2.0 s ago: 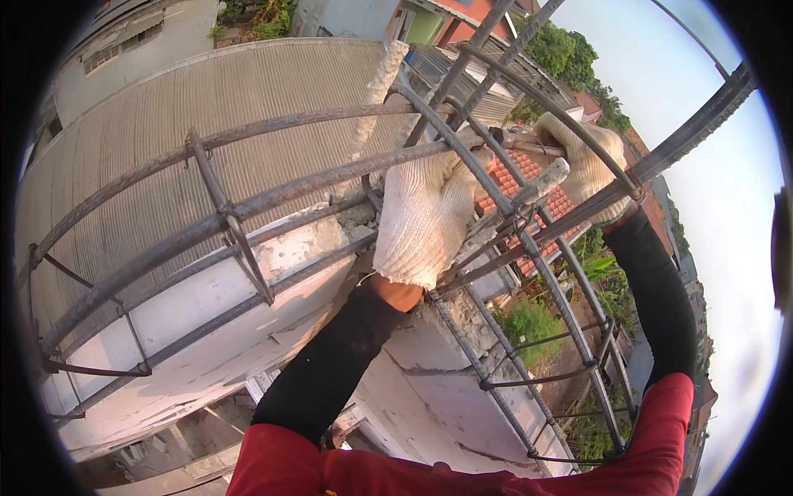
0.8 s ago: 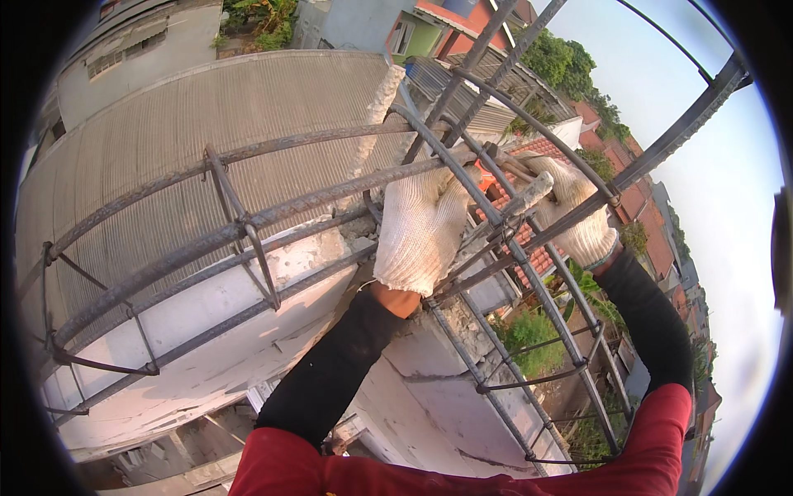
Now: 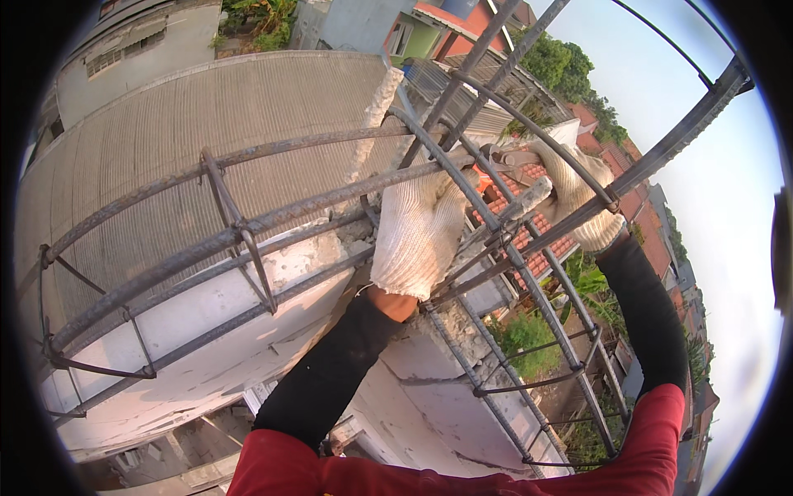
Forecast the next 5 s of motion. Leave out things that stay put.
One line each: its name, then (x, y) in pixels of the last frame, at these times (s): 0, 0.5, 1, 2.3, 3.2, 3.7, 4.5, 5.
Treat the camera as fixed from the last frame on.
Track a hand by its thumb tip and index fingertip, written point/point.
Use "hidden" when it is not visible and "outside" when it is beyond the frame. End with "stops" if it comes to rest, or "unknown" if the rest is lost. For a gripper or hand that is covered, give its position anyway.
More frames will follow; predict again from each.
metal pincers: (520, 160) (522, 167) (518, 160) (536, 168) (550, 190) (545, 216) (568, 110) (585, 171)
left hand: (463, 193)/(467, 170) (462, 195)/(466, 174) (456, 191)/(460, 172) (454, 209)/(462, 181) (460, 188)/(459, 179) stops
right hand: (535, 183)/(531, 149) (534, 191)/(529, 162) (532, 166)/(532, 130) (553, 193)/(523, 172) (529, 203)/(516, 195) (516, 220)/(509, 217) (539, 123)/(536, 138) (548, 182)/(540, 184)

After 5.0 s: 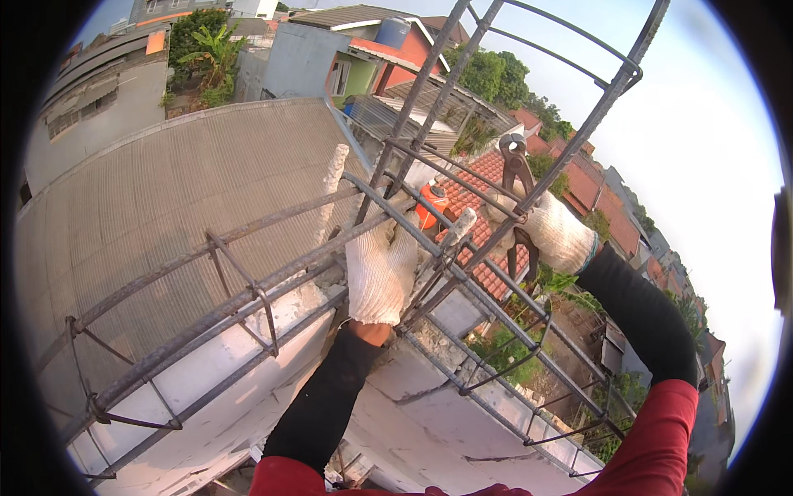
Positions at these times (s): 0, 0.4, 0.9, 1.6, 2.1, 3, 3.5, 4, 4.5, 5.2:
metal pincers: (518, 186) (452, 223) (417, 173) (693, 299) outside outside (434, 495) (445, 494) (422, 495) (421, 484)
thin piece of tie wire: hidden hidden hidden hidden outside outside outside outside outside (388, 485)
left hand: (414, 222)/(412, 201) (421, 230)/(418, 211) (415, 222)/(413, 206) (404, 213)/(409, 205) (462, 477)/(464, 459) outside/(395, 494) outside outside/(401, 493) outside (361, 479)/(378, 481)
right hand: (486, 203)/(481, 206) (460, 226)/(447, 227) (415, 178)/(417, 193) (681, 309)/(679, 303) outside outside outside outside (407, 495)/(408, 490) (397, 488)/(397, 488)

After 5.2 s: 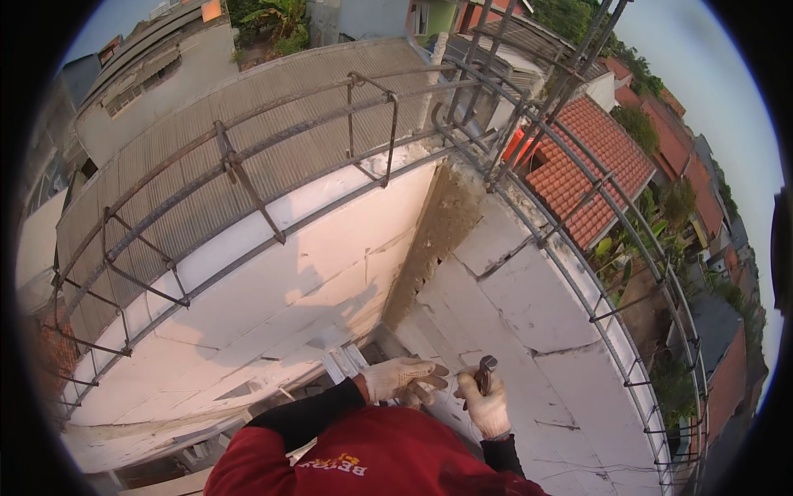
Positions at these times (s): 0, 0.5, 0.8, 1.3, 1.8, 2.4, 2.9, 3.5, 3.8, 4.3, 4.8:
metal pincers: (483, 379) (484, 372) (474, 380) (487, 386) (464, 404) (471, 404) (486, 402) (488, 413) (499, 407) (483, 405) (492, 423)
thin piece of tie wire: (452, 376) (447, 360) (451, 368) (461, 375) (462, 387) (478, 388) (497, 386) (500, 393) (509, 393) (481, 395) (493, 405)
left hand: (430, 362)/(444, 372) (425, 347)/(429, 339) (439, 355)/(446, 375) (451, 380)/(445, 381) (450, 380)/(447, 395) (455, 396)/(459, 392) (474, 385)/(478, 386) (477, 392)/(486, 384) (489, 374)/(494, 359) (466, 393)/(457, 400) (474, 389)/(468, 392)
right hand: (461, 379)/(460, 381) (465, 367)/(464, 364) (456, 377)/(460, 370) (469, 382)/(464, 382) (471, 396)/(474, 386) (482, 409)/(498, 399) (498, 424)/(501, 413) (506, 427)/(506, 418) (515, 421)/(517, 409) (494, 425)/(498, 414) (508, 428)/(511, 418)

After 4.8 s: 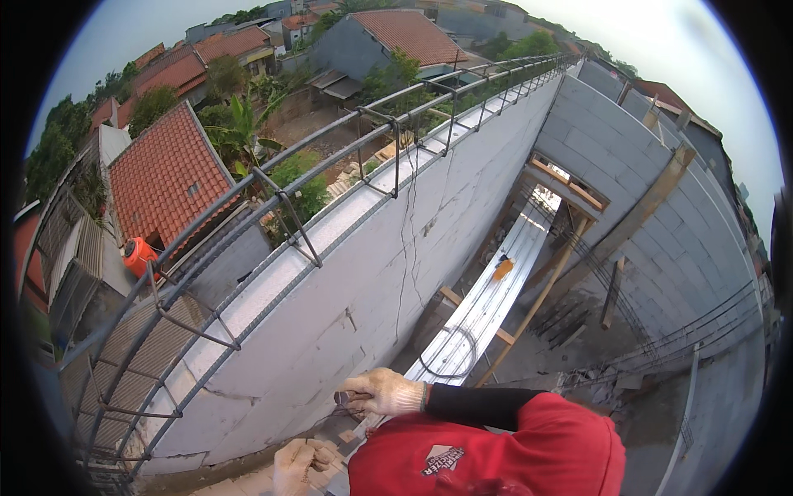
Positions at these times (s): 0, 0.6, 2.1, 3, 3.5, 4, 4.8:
metal pincers: (354, 398) (526, 102) (316, 230) stops
thin piece of tie wire: (325, 422) hidden (315, 450) (298, 454) (314, 466) (282, 468) hidden
left hand: (310, 446)/(318, 443) (313, 453)/(323, 449) (323, 459)/(336, 454) (303, 469)/(298, 461) (322, 477)/(329, 476) (280, 490)/(263, 483) unknown
right hand: (347, 405)/(339, 396) (588, 45)/(472, 39) (316, 452)/(301, 444) (306, 450)/(312, 451) (312, 458)/(317, 458) (284, 456)/(286, 452) (73, 310)/(89, 292)

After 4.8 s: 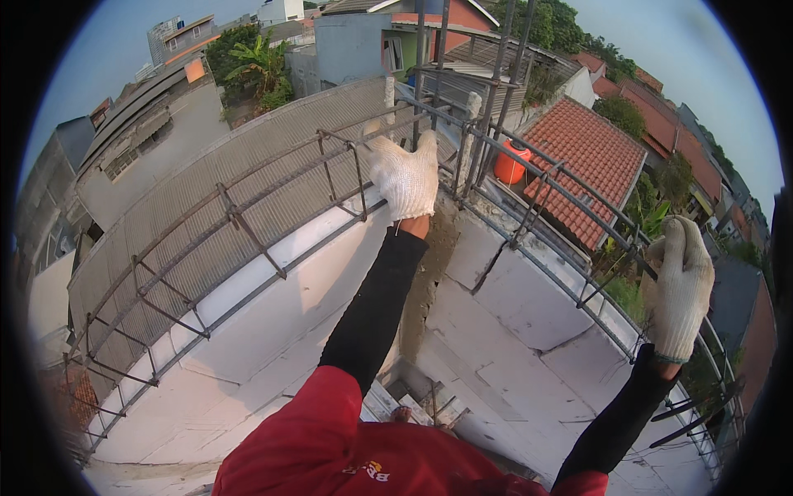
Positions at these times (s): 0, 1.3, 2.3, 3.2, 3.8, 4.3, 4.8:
thin piece of tie wire: hidden hidden hidden hidden (475, 285) (441, 335) (442, 324)
left hand: (435, 134)/(384, 125) (422, 134)/(396, 128) (430, 160)/(421, 144) (423, 186)/(424, 161) (458, 244)/(464, 229) (433, 328)/(434, 329) (426, 303)/(431, 301)
right hand: (678, 222)/(671, 225) (676, 227)/(669, 226) (675, 226)/(667, 224) (672, 233)/(666, 233) (508, 307)/(501, 302) (459, 349)/(457, 345) (463, 353)/(463, 335)

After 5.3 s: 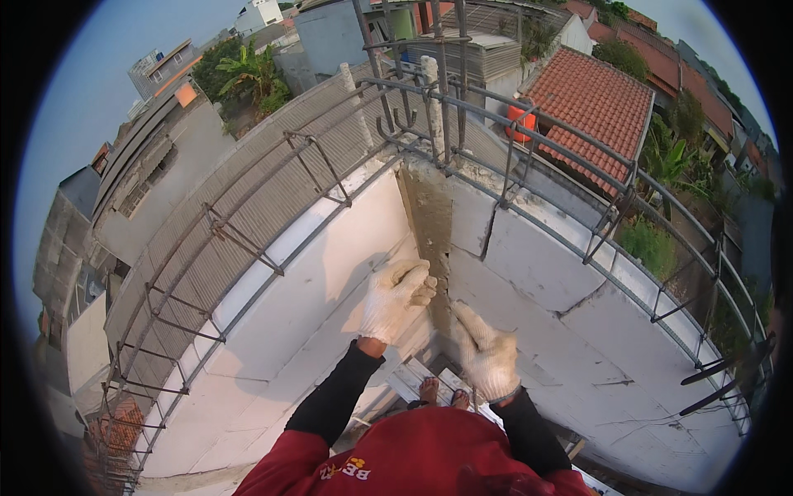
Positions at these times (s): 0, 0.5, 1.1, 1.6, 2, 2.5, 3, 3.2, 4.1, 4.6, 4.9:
thin piece of tie wire: (444, 293) (438, 261) (432, 238) (428, 236) (445, 217) (443, 178) (441, 160) (434, 170) (411, 164) (408, 160) (406, 151)
left hand: (424, 270)/(428, 265) (405, 232)/(406, 206) (419, 221)/(412, 193) (418, 228)/(414, 227) (426, 206)/(431, 204) (420, 175)/(428, 172) (417, 161)/(422, 156) (418, 166)/(419, 160) (416, 131)/(409, 127) (405, 138)/(403, 135) (402, 149)/(404, 140)
right hand: (460, 327)/(460, 307) (465, 307)/(467, 288) (451, 253)/(436, 243) (431, 276)/(440, 244) (478, 266)/(466, 223) (472, 180)/(467, 173) (460, 179)/(457, 164) (443, 189)/(447, 178) (420, 188)/(422, 180) (411, 177)/(404, 166) (409, 166)/(398, 164)

